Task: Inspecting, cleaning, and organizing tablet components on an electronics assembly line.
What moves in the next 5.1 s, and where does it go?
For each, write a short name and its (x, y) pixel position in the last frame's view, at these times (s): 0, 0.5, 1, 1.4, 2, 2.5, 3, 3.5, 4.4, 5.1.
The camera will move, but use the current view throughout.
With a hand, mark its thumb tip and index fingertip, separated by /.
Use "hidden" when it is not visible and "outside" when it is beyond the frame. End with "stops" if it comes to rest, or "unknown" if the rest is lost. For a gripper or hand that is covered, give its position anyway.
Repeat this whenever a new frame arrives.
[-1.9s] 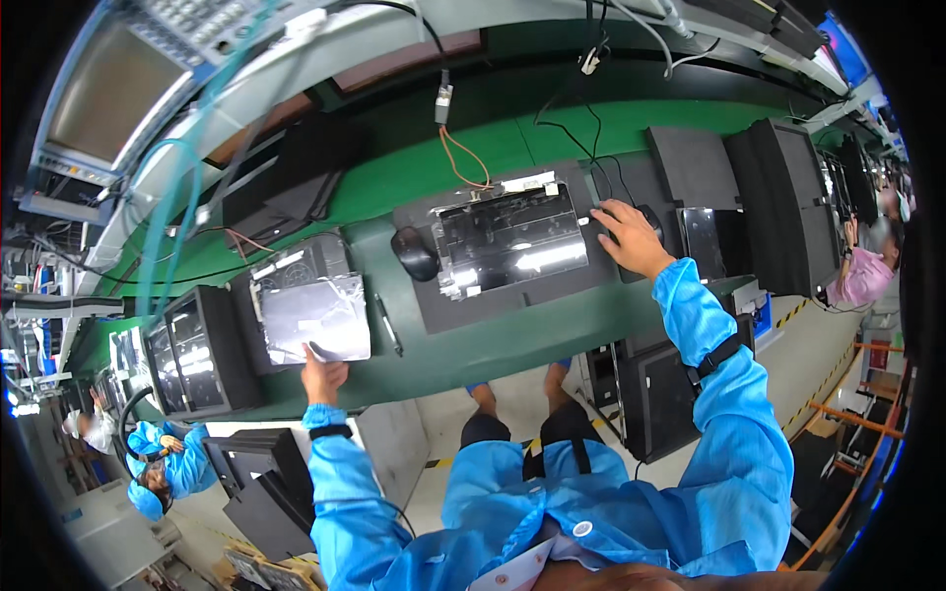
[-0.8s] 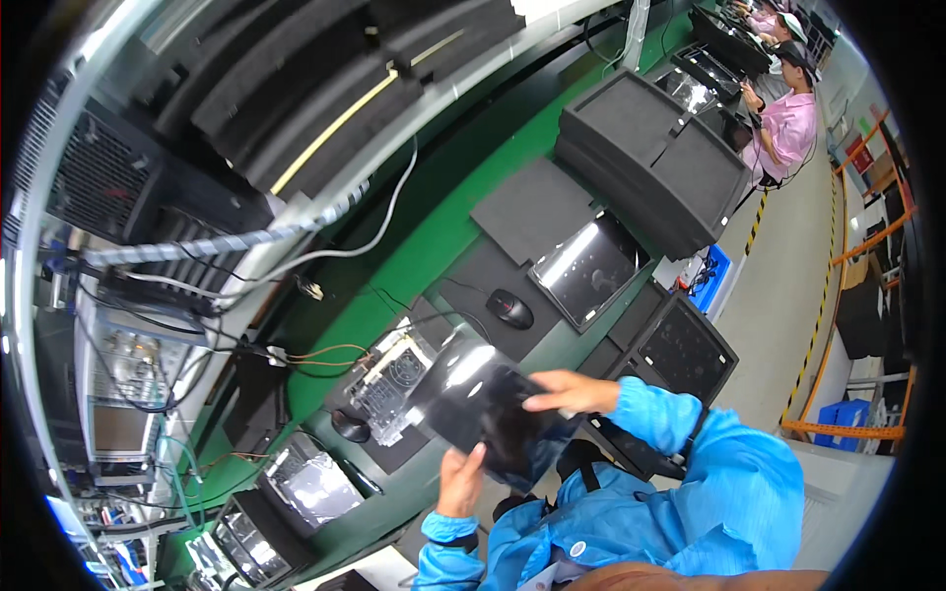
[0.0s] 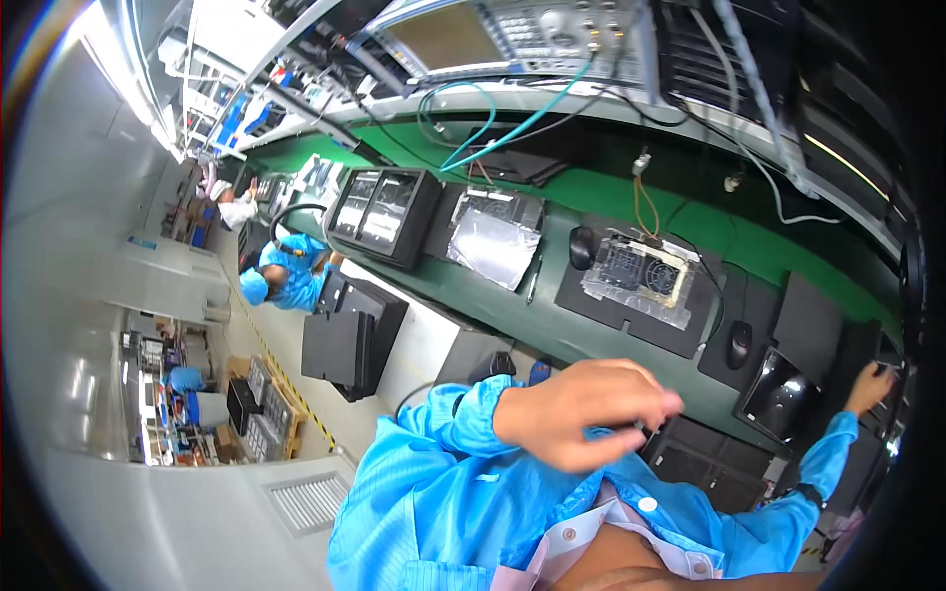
silver-backed tablet in plastic film: (492, 245) (492, 245) (492, 245) (492, 245) (492, 245) (492, 245) (492, 245) (492, 245) (512, 245) (491, 300)
black foam tray holding two tablets: (375, 208) (375, 208) (394, 214) (390, 217) (472, 325) (664, 511) (692, 506) (697, 520) hidden hidden
black foam sheet with holes: (336, 347) (336, 347) (336, 347) (336, 347) (336, 347) (336, 347) (336, 347) (336, 347) (348, 354) (359, 348)
left hand: (637, 433)/(676, 407) (311, 239)/(299, 222) (338, 215)/(357, 224) (344, 216)/(354, 221) (392, 305)/(407, 302) (591, 470)/(592, 469) (643, 479)/(644, 482) (602, 449)/(606, 434) (364, 390)/(384, 399) (364, 389)/(372, 384)
right hand: (878, 362)/(887, 363) (492, 269)/(498, 257) (434, 204)/(446, 213) (440, 214)/(439, 221) (536, 353)/(567, 328) (733, 541)/(718, 533) (755, 518)/(742, 520) (781, 493)/(787, 489) (555, 252)/(570, 265) (560, 309)/(565, 308)

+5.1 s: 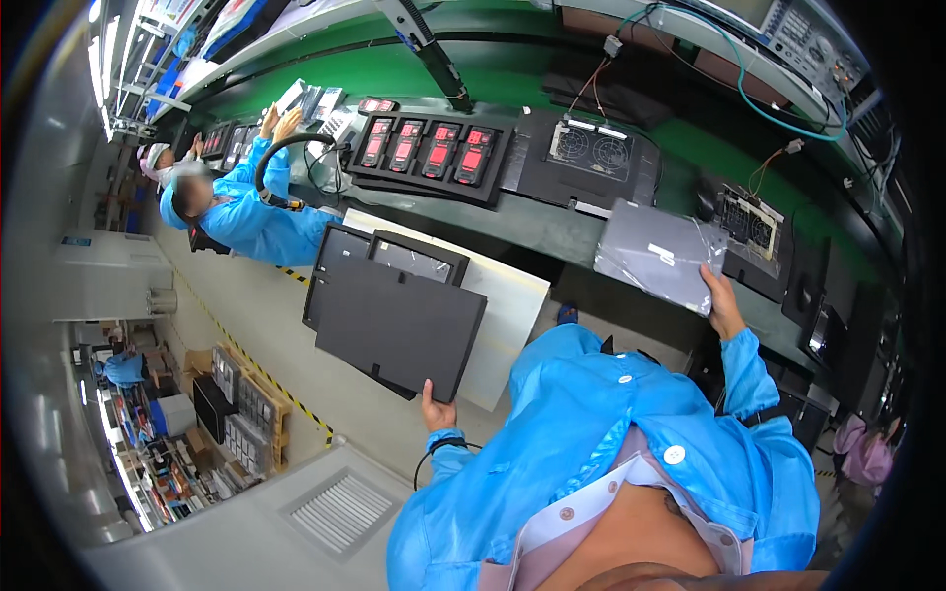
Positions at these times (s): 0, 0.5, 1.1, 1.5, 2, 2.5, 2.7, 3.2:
silver-backed tablet in plastic film: (659, 257) (692, 308) (710, 344) (721, 343) (753, 379) (791, 500) (764, 526) (795, 471)
black foam sheet with holes: (399, 327) (395, 368) (495, 358) (491, 338) (512, 338) hidden hidden hidden
plain black foam sheet: hidden hidden hidden hidden hidden (771, 354) (792, 423) (766, 434)
left hand: (423, 382)/(427, 371) (441, 391)/(444, 377) (524, 330)/(532, 319) (503, 339)/(523, 339) (482, 350)/(490, 348) (730, 381)/(732, 355) (790, 401)/(798, 378) (775, 404)/(797, 389)
right hand: (704, 265)/(694, 263) (723, 314)/(714, 310) (743, 351)/(734, 346) (736, 373)/(729, 368) (741, 385)/(730, 381) (760, 530)/(761, 517) (729, 553)/(731, 541) (762, 496)/(758, 485)

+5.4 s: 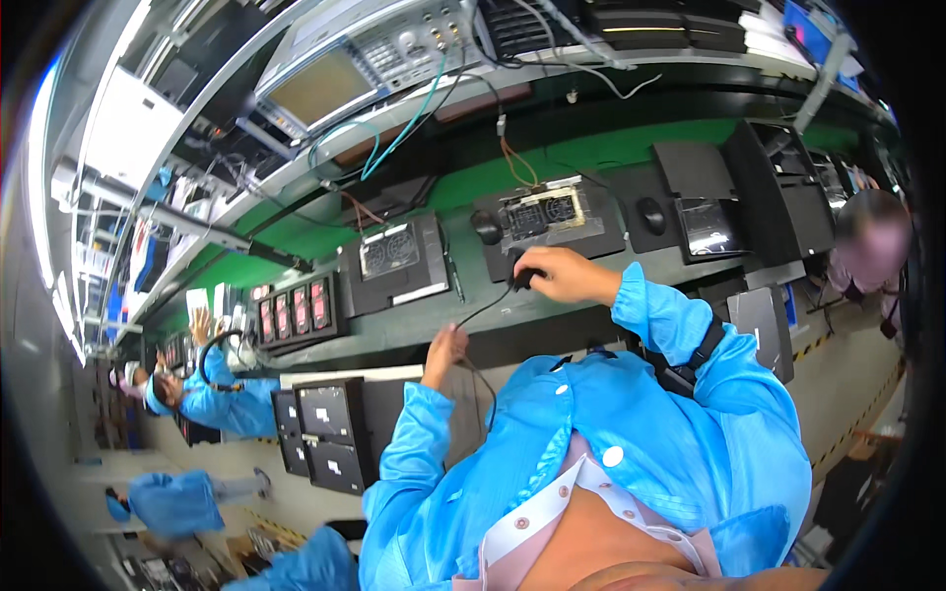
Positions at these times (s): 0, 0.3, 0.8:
left hand: (469, 352)/(465, 337) (552, 329)/(553, 312) (579, 356)/(557, 332)
right hand: (533, 275)/(520, 266) (472, 289)/(456, 287) (459, 274)/(462, 276)

